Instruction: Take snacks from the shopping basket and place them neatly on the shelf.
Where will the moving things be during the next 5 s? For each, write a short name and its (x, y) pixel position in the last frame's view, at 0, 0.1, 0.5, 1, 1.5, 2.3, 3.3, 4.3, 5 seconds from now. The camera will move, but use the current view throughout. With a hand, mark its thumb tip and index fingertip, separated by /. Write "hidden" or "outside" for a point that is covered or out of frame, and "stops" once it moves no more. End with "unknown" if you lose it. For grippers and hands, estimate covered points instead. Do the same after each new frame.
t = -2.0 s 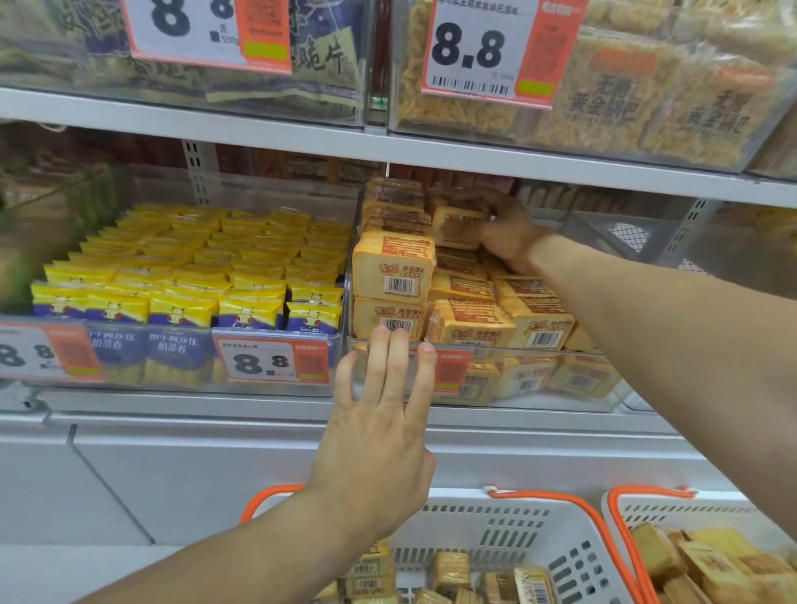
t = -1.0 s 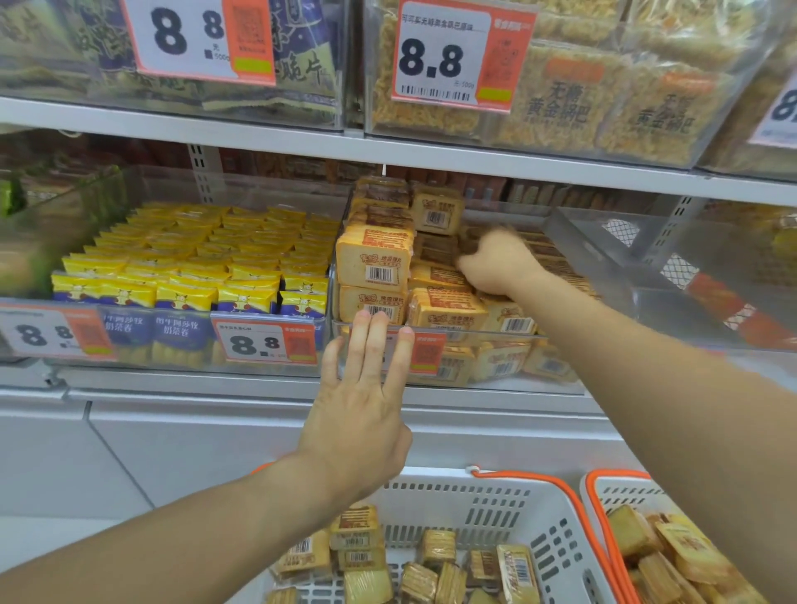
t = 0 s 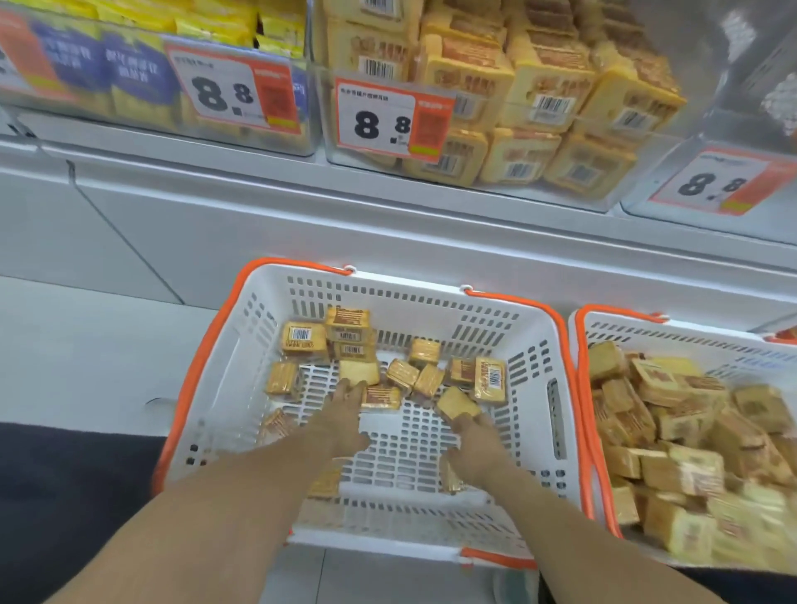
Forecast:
yellow wrapped cracker pack: (381, 397) (381, 397) (404, 424) (387, 385) (437, 297) (527, 281) hidden hidden hidden
yellow wrapped cracker pack: (457, 405) (457, 405) (457, 405) (449, 421) (579, 321) (539, 238) outside outside outside
left hand: (367, 436)/(362, 380) (376, 429)/(367, 386) (392, 430)/(386, 419) (393, 356)/(411, 370) (425, 271)/(432, 276) (513, 213)/(513, 231) (392, 66)/outside (389, 78)/outside (424, 378)/(412, 371)
right hand: (448, 445)/(454, 424) (444, 430)/(452, 413) (442, 441)/(437, 428) (439, 462)/(442, 444) (609, 319)/(601, 297) (552, 243)/(537, 231) outside outside (506, 282)/(495, 300)

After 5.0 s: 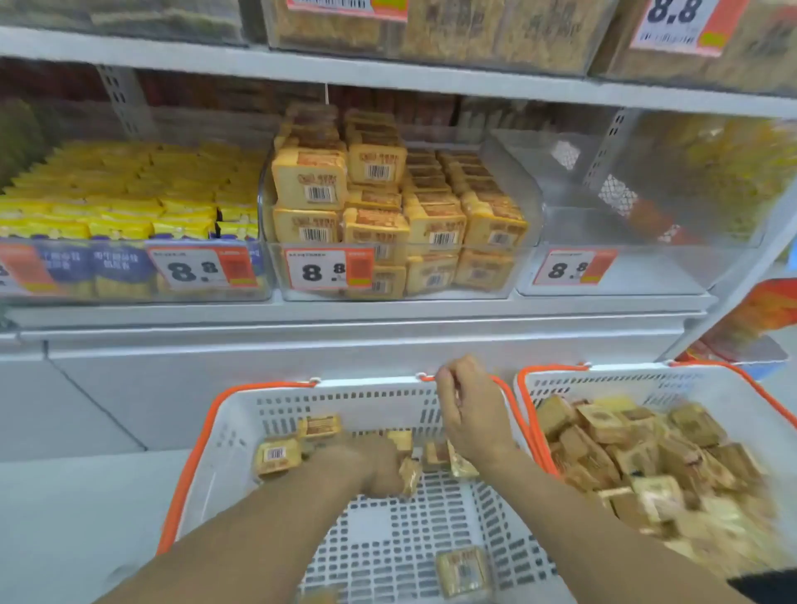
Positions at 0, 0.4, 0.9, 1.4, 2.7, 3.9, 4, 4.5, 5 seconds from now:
yellow wrapped cracker pack: (320, 597) outside outside (395, 520) (410, 359) hidden hidden hidden hidden
yellow wrapped cracker pack: (463, 573) (456, 575) (448, 594) (458, 519) (465, 327) (457, 291) (466, 254) (379, 183) (380, 182)
left hand: (399, 471)/(387, 467) outside/(342, 583) outside/(343, 595) (379, 489)/(394, 514) (403, 402)/(389, 378) (405, 311)/(386, 259) (373, 296)/(368, 225) (319, 297)/(315, 218) (328, 280)/(319, 205)
right hand: (446, 369)/(441, 385) outside/(449, 555) (478, 599)/(448, 560) (453, 522)/(452, 509) (466, 308)/(440, 323) (471, 275)/(459, 273) (478, 244)/(479, 230) (382, 189)/(403, 145) (386, 204)/(422, 159)

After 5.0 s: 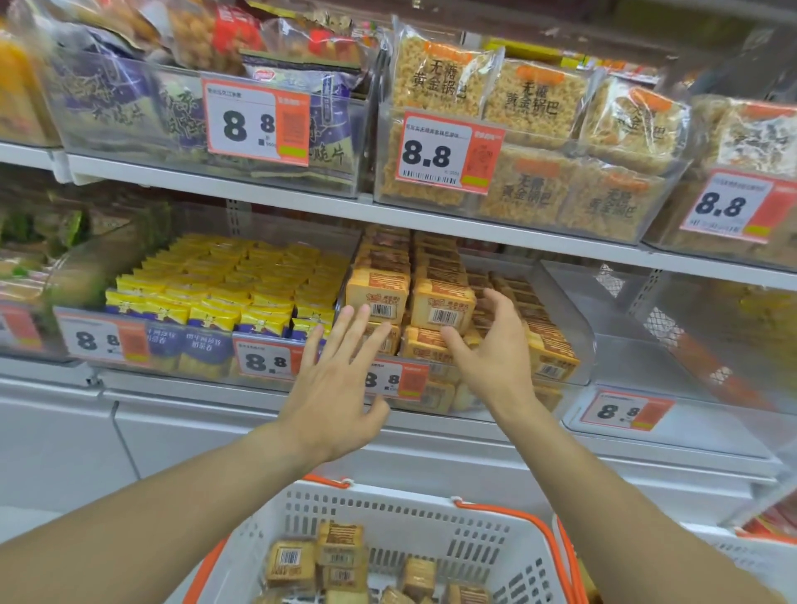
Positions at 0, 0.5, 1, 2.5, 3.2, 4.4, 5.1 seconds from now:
yellow wrapped cracker pack: outside outside hidden (396, 446) (433, 476) (440, 458) (453, 481)
yellow wrapped cracker pack: hidden outside outside (523, 480) (507, 462) (503, 468) (499, 454)
left hand: (385, 393)/(387, 321) outside outside (400, 454)/(406, 442) (445, 407)/(464, 435) (493, 493)/(462, 422) (462, 435)/(462, 430)
right hand: (446, 327)/(482, 291) outside outside (532, 452)/(510, 454) (499, 481)/(504, 467) (501, 453)/(479, 447) (480, 478)/(467, 420)

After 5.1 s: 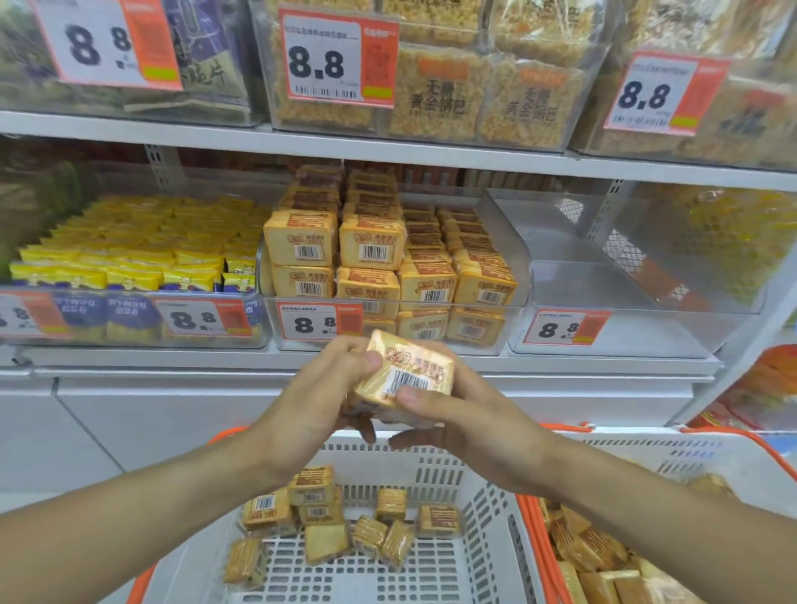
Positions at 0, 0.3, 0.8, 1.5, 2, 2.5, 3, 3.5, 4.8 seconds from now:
yellow wrapped cracker pack: (406, 374) (432, 301) (429, 206) (424, 201) stops
yellow wrapped cracker pack: (267, 508) (267, 508) (267, 508) (267, 508) (267, 508) (267, 508) (273, 509) (286, 522) (460, 409)
yellow wrapped cracker pack: (311, 484) (311, 484) (311, 484) (311, 484) (311, 484) (311, 484) (311, 484) (299, 481) (542, 417)
left hand: (376, 362)/(388, 359) (368, 327)/(379, 280) (340, 336)/(356, 299) (352, 352)/(347, 338) (344, 411)/(352, 394) (291, 562)/(273, 518) (278, 543)/(262, 489) (312, 545)/(292, 530) (457, 403)/(462, 406)
right hand: (390, 399)/(388, 349) (415, 331)/(436, 257) (417, 229)/(442, 193) (421, 213)/(443, 210) (433, 235)/(432, 230) (370, 538)/(371, 529) (339, 497)/(342, 487) (310, 495)/(317, 462) (554, 405)/(536, 391)

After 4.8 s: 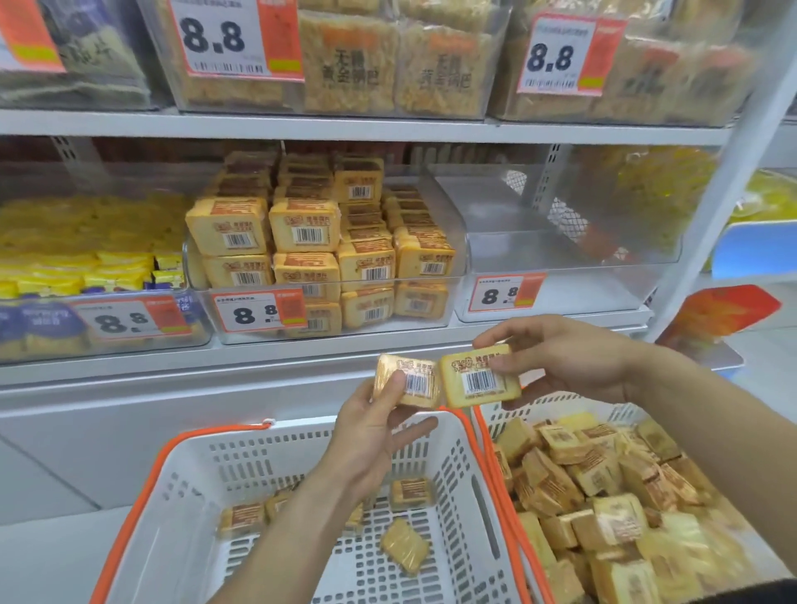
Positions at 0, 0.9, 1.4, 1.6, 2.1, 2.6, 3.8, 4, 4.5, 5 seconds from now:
yellow wrapped cracker pack: (407, 380) (428, 301) hidden hidden hidden hidden hidden hidden hidden hidden
yellow wrapped cracker pack: (479, 376) (440, 334) (384, 205) (373, 199) (369, 195) (366, 201) stops
yellow wrapped cracker pack: (324, 511) (324, 511) (324, 511) (324, 511) (324, 511) (324, 511) (335, 595) outside (362, 484) (405, 394)
yellow wrapped cracker pack: hidden hidden hidden hidden hidden hidden outside (426, 586) (457, 512) (484, 371)
left hand: (403, 375)/(412, 378) (458, 358)/(433, 325) (332, 288)/(321, 213) (339, 291)/(330, 218) (338, 282)/(325, 219) (323, 481)/(326, 464) outside/(320, 577) (342, 597)/(324, 582) (369, 493)/(373, 488) (432, 403)/(409, 386)
right hand: (491, 364)/(476, 354) (437, 363)/(410, 301) (381, 227)/(380, 182) (370, 219)/(371, 175) (383, 205)/(391, 197) (356, 354)/(352, 356) outside/(363, 597) (395, 563)/(391, 558) (438, 527)/(443, 487) (486, 419)/(476, 349)

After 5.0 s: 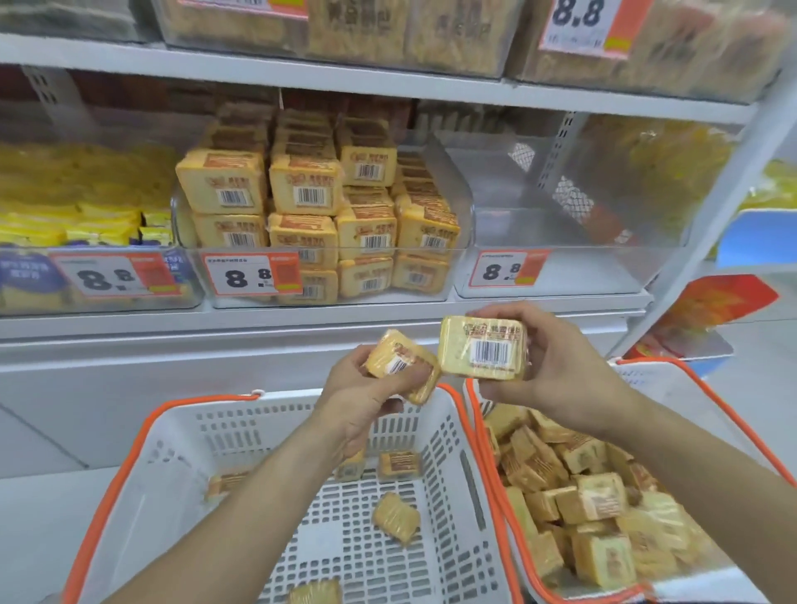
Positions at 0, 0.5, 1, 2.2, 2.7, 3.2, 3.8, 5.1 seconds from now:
yellow wrapped cracker pack: (402, 365) (446, 369) (410, 285) hidden hidden hidden hidden hidden
yellow wrapped cracker pack: (482, 347) (481, 371) (440, 306) (377, 188) stops
yellow wrapped cracker pack: hidden hidden hidden hidden (231, 561) outside (303, 507) (365, 503)
yellow wrapped cracker pack: (396, 518) (396, 518) (396, 518) (396, 518) (394, 513) (393, 538) (394, 436) (399, 478)
left hand: (429, 376)/(405, 359) (455, 329)/(484, 352) (455, 279)/(431, 275) (266, 308)/(254, 282) (278, 594)/(265, 548) outside/(263, 599) (301, 482)/(334, 467) (344, 452)/(392, 481)
right hand: (483, 393)/(477, 323) (473, 409)/(488, 336) (456, 304)/(448, 266) (361, 310)/(358, 310) (386, 569)/(373, 525) (398, 593)/(373, 561) (367, 442)/(389, 444) (395, 434)/(384, 458)

